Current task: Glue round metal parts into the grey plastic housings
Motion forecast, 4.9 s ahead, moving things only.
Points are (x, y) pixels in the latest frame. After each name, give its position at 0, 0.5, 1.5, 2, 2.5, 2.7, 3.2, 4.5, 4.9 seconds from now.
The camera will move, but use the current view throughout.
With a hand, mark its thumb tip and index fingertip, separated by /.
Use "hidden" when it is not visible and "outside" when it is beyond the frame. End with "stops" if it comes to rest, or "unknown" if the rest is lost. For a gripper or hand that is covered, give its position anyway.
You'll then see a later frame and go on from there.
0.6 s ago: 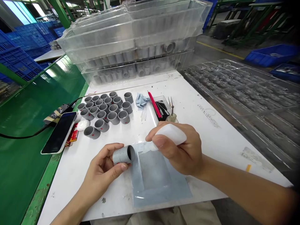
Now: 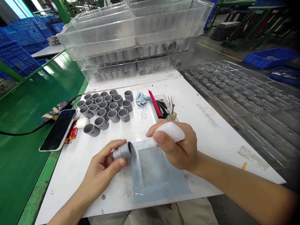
white glue squeeze bottle: (168, 133) (159, 134) (155, 135) (156, 133) (158, 131) (160, 131) (159, 132) (154, 134) (160, 130)
grey plastic housing: (123, 151) (127, 155) (126, 155) (126, 155) (126, 156) (127, 157) (124, 154) stops
left hand: (126, 154)/(125, 142) (132, 161)/(130, 147) (131, 158)/(130, 146) (130, 157)/(129, 145) (130, 156)/(130, 146) (129, 157)/(130, 147) (131, 160)/(126, 146) (129, 162)/(127, 148) (129, 159)/(126, 147)
right hand: (151, 132)/(153, 144) (147, 135)/(157, 151) (145, 134)/(149, 147) (146, 131)/(148, 145) (147, 130)/(154, 147) (149, 130)/(160, 149) (148, 133)/(160, 151) (143, 133)/(147, 148) (150, 128)/(152, 144)

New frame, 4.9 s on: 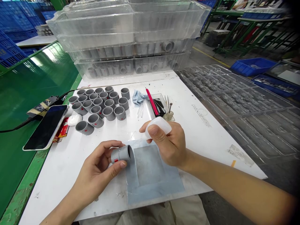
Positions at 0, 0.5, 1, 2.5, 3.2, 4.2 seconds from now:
white glue squeeze bottle: (158, 128) (156, 128) (156, 128) (150, 132) (146, 132) (154, 129)
left hand: (125, 158)/(122, 146) (123, 156)/(121, 145) (123, 156)/(121, 144) (121, 161)/(117, 157) stops
right hand: (148, 126)/(149, 142) (146, 128)/(153, 145) (146, 127)/(146, 141) (140, 129)/(137, 143) (137, 129)/(136, 145) (145, 125)/(140, 138)

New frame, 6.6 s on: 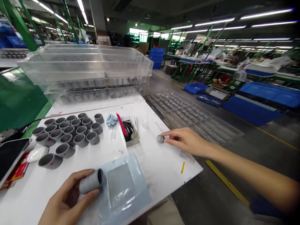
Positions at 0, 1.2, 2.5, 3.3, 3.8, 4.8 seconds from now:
grey plastic housing: (91, 181) (89, 181) (91, 181) (96, 184) (99, 182) (99, 182)
round metal part: (160, 139) (100, 171) (98, 177) (97, 185) (99, 183) (99, 182)
thin metal rod tool with knob: (131, 130) (131, 130) (131, 130) (131, 130) (131, 130) (94, 173)
left hand: (96, 187)/(92, 173) (93, 189)/(87, 179) (95, 189)/(90, 179) (100, 189)/(93, 164) (102, 189)/(101, 171) (101, 187)/(99, 170)
right hand: (165, 140)/(160, 135) (106, 172)/(100, 167) (103, 180)/(96, 175) (111, 185)/(106, 180) (131, 132)/(134, 130) (96, 174)/(94, 172)

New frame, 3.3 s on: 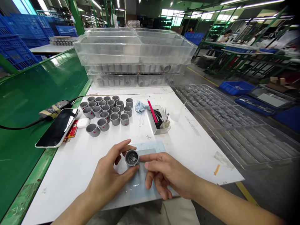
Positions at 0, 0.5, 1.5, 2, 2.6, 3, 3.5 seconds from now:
grey plastic housing: (132, 158) (133, 157) (132, 157) (133, 157) (139, 164) stops
thin metal rod tool with knob: (167, 119) (167, 118) (137, 148) (179, 121) (173, 116) (154, 151) (146, 151)
left hand: (133, 163)/(130, 140) (135, 163)/(135, 149) (134, 162)/(133, 148) (134, 163)/(134, 149) (135, 168)/(141, 155) (136, 167)/(144, 153) (136, 167)/(144, 152)
right hand: (145, 163)/(137, 158) (166, 120)/(167, 120) (137, 149)/(134, 147) (179, 124)/(178, 120) (174, 113)/(174, 113) (157, 150)/(155, 148) (146, 152)/(146, 153)

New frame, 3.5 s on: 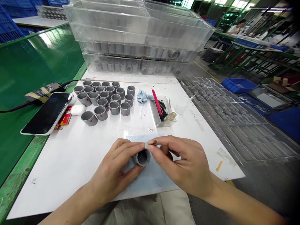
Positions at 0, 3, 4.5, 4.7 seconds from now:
white glue squeeze bottle: (182, 109) (182, 109) (185, 114) (185, 122)
grey plastic housing: (89, 118) (89, 118) (122, 148) (122, 148)
thin metal rod tool with knob: (151, 146) (180, 109) stops
left hand: (138, 161)/(148, 146) (56, 144)/(59, 135) (125, 153)/(120, 140) (122, 151)/(120, 141)
right hand: (152, 146)/(152, 148) (187, 110)/(188, 104) (166, 111)/(168, 101) (165, 121)/(166, 119)

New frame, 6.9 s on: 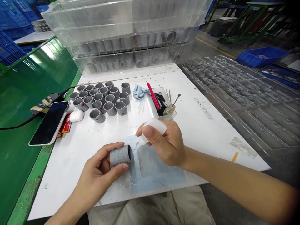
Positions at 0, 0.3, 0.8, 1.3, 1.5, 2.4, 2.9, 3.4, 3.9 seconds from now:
right hand: (143, 128)/(155, 148) (141, 128)/(139, 142) (141, 126)/(138, 138) (142, 125)/(142, 137) (144, 124)/(143, 136) (143, 127)/(160, 146) (140, 126)/(160, 144) (140, 127)/(144, 143) (145, 121)/(139, 137)

